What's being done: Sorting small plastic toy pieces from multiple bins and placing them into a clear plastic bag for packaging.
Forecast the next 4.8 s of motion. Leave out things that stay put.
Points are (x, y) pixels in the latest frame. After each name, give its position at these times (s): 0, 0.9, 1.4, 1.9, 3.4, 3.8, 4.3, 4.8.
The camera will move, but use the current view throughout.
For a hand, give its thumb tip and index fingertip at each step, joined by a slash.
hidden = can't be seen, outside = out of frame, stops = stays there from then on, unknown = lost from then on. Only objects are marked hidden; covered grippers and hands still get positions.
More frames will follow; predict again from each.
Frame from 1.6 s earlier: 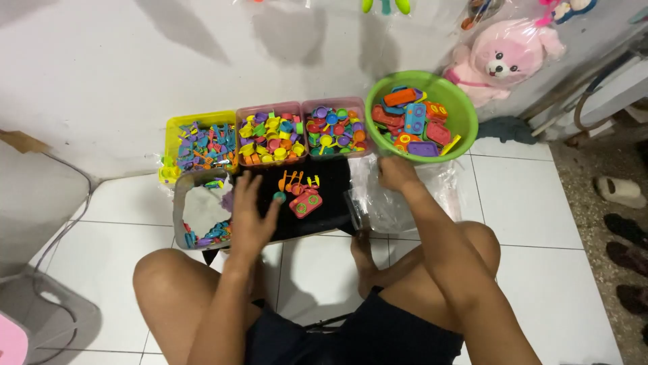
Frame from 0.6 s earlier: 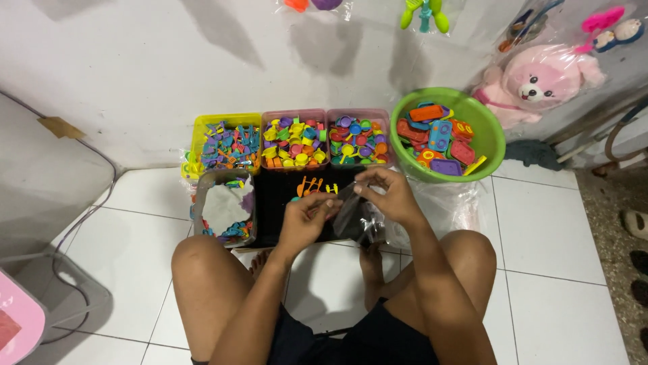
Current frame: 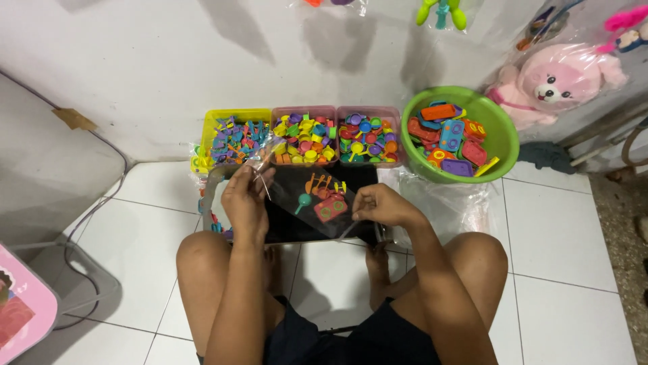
clear plastic bag: (307, 198) (302, 203) (290, 204) (326, 210) (338, 142) (330, 175) (339, 165) (339, 161)
pink toy stove with green burners: (330, 209) (327, 211) (331, 196) (360, 156) (351, 146) (357, 157) (355, 125) (385, 112)
left hand: (245, 170)/(248, 169) (298, 194)/(297, 191) (282, 211)/(283, 208) (319, 211)/(320, 207) (356, 152)/(339, 116) (334, 147)/(333, 142) (341, 159)/(338, 152) (337, 151)/(335, 149)
right hand: (355, 218)/(354, 213) (335, 200)/(345, 209) (329, 207)/(341, 194) (364, 155)/(373, 134) (352, 142)/(350, 142) (355, 151)/(359, 151) (365, 123)/(362, 110) (388, 109)/(392, 97)

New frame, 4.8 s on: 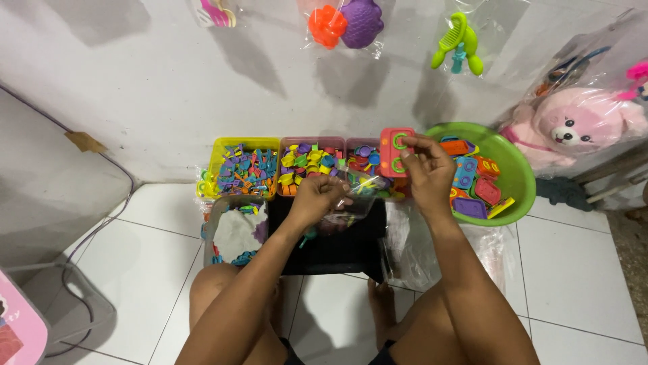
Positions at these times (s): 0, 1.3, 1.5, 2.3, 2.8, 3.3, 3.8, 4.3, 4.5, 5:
clear plastic bag: (349, 199) (333, 225) (333, 213) (353, 209) (347, 215) (352, 215) (354, 212) (357, 211) (355, 212) (351, 216)
pink toy stove with green burners: (397, 152) (364, 192) (380, 165) (370, 168) (367, 183) (371, 181) (372, 182) (372, 183) (372, 186) (364, 187)
left hand: (347, 190)/(345, 186) (341, 184)/(336, 177) (344, 188)/(338, 180) (353, 198)/(348, 186) (354, 196)/(350, 187) (354, 191)/(352, 187) (349, 184)/(353, 186) (350, 183)/(353, 183) (349, 182)/(351, 181) (363, 202)/(357, 183)
right hand: (400, 152)/(404, 140) (363, 185)/(360, 184) (386, 163)/(382, 155) (377, 165)/(381, 138) (374, 177)/(368, 158) (377, 174)/(371, 156) (378, 175)/(371, 159) (376, 175)/(368, 159) (362, 185)/(360, 165) (362, 184)/(363, 169)

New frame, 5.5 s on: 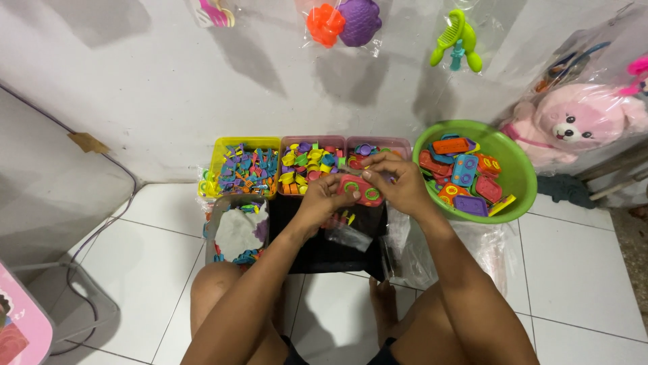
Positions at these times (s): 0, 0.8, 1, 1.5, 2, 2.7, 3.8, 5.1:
clear plastic bag: (351, 214) (349, 195) (348, 195) (349, 184) (351, 181) (349, 193) (339, 180) (322, 170)
pink toy stove with green burners: (360, 191) (355, 176) (353, 176) (352, 176) (351, 175) (350, 188) (330, 196) hidden
small yellow toy utensil pair: (348, 218) (348, 218) (348, 218) (348, 218) (348, 218) (348, 218) (348, 218) (357, 179)
left hand: (360, 195)/(354, 178) (338, 171)/(343, 167) (337, 169)/(341, 166) (338, 173)/(340, 166) (333, 172)/(336, 163) (336, 172)/(331, 156) (333, 173)/(334, 167) (325, 173)/(324, 167)
right hand: (365, 175)/(365, 177) (367, 175)/(369, 164) (371, 171)/(370, 164) (365, 169)/(369, 165) (363, 167)/(365, 162) (361, 176)/(362, 170) (389, 150)/(376, 156) (343, 181)/(345, 180)

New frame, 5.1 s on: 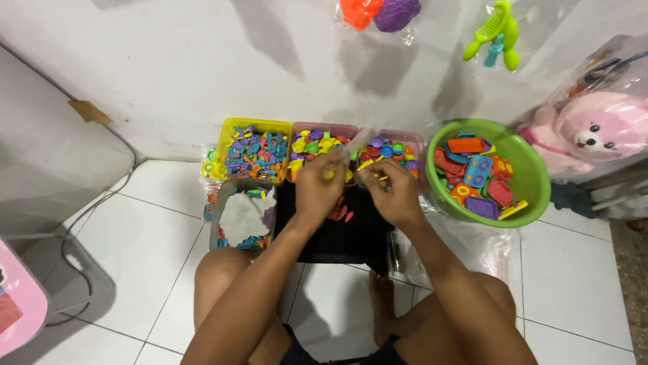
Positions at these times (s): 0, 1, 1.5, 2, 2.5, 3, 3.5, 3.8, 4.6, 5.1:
clear plastic bag: (342, 160) (359, 182) (364, 176) (373, 185) (371, 190) (369, 194) (361, 171) (348, 171) (384, 175) (392, 163)
pink toy stove with green burners: hidden (342, 224) (341, 204) (347, 210) (349, 215) (351, 220) (358, 200) (347, 205) (368, 197) (375, 199)
small yellow toy utensil pair: (377, 172) (406, 147) (424, 148) (414, 157) (398, 168) (387, 173) (371, 155) (357, 156) (398, 156) (393, 183)
left hand: (346, 164)/(345, 157) (358, 161)/(356, 154) (361, 168)/(355, 162) (367, 178)/(367, 172) (369, 181)/(370, 173) (366, 177)/(368, 169) (350, 156)/(353, 150) (334, 151)/(338, 144) (364, 202)/(370, 186) (372, 199)/(381, 185)
right hand: (362, 173)/(364, 173) (407, 154)/(408, 145) (425, 152)/(430, 139) (408, 158)/(412, 150) (402, 171)/(400, 163) (394, 171)/(389, 167) (358, 200)/(357, 174) (347, 193)/(344, 180) (384, 171)/(388, 151) (399, 156)/(395, 147)

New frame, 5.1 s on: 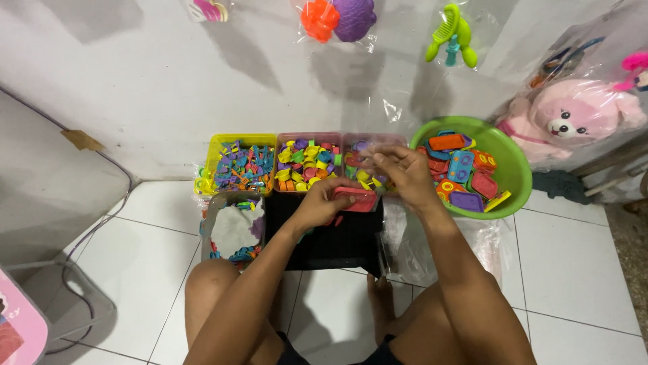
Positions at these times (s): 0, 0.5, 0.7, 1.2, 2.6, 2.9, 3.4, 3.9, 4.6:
clear plastic bag: (369, 164) (354, 163) (351, 162) (340, 167) (338, 171) (339, 171) (333, 171) (339, 168) (348, 171)
pink toy stove with green burners: (355, 200) (354, 191) (354, 189) (350, 188) (349, 192) (349, 191) (345, 192) (348, 186) (352, 190)
small yellow toy utensil pair: (370, 182) (359, 168) (356, 167) (348, 169) (346, 169) (348, 167) (343, 166) (348, 161) (358, 179)
left hand: (353, 200)/(361, 186) (351, 191)/(352, 179) (350, 188)/(349, 177) (349, 184)/(347, 179) (342, 185)/(343, 175) (343, 185)/(344, 174) (342, 179)/(343, 174) (341, 182)/(342, 170) (345, 191)/(351, 173)
right hand: (372, 157)/(369, 148) (367, 169)/(367, 161) (367, 165)/(367, 159) (356, 179)/(357, 167) (357, 173)/(358, 170) (356, 171)/(357, 171) (350, 182)/(352, 169) (361, 161)/(356, 160) (363, 159)/(366, 154)

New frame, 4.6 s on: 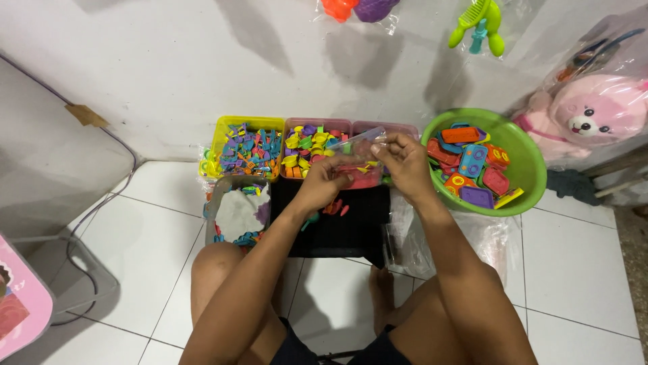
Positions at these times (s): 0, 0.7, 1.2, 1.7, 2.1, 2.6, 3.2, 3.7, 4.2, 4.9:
clear plastic bag: (357, 159) (346, 160) (314, 152) (308, 150) (312, 155) (345, 161) (350, 151) (348, 176) (349, 179) (354, 184)
pink toy stove with green burners: (360, 178) (354, 182) (306, 164) (303, 163) (311, 172) (340, 195) (343, 179) (342, 206) (338, 207) (343, 205)
small yellow toy utensil pair: (368, 167) (354, 186) (317, 169) (313, 171) (312, 177) hidden hidden hidden hidden hidden
small pink toy utensil pair: (342, 209) (342, 209) (340, 206) (338, 204) (344, 198) (392, 168) (406, 158) (398, 163) (387, 166) (387, 160)
left hand: (353, 179)/(360, 162) (328, 139)/(340, 130) (291, 130)/(301, 119) (291, 130)/(301, 115) (299, 131)/(308, 119) (333, 153)/(343, 132) (344, 153)/(351, 134) (339, 155)/(350, 148) (347, 170)/(356, 165) (354, 178)/(356, 153)
right hand: (373, 148)/(377, 142) (366, 159)/(366, 151) (335, 202)/(332, 199) (342, 209)/(342, 205) (349, 194)/(346, 188) (387, 141)/(369, 148) (403, 140)/(402, 134) (399, 144)/(400, 139) (385, 154)/(380, 139) (390, 156)/(381, 150)

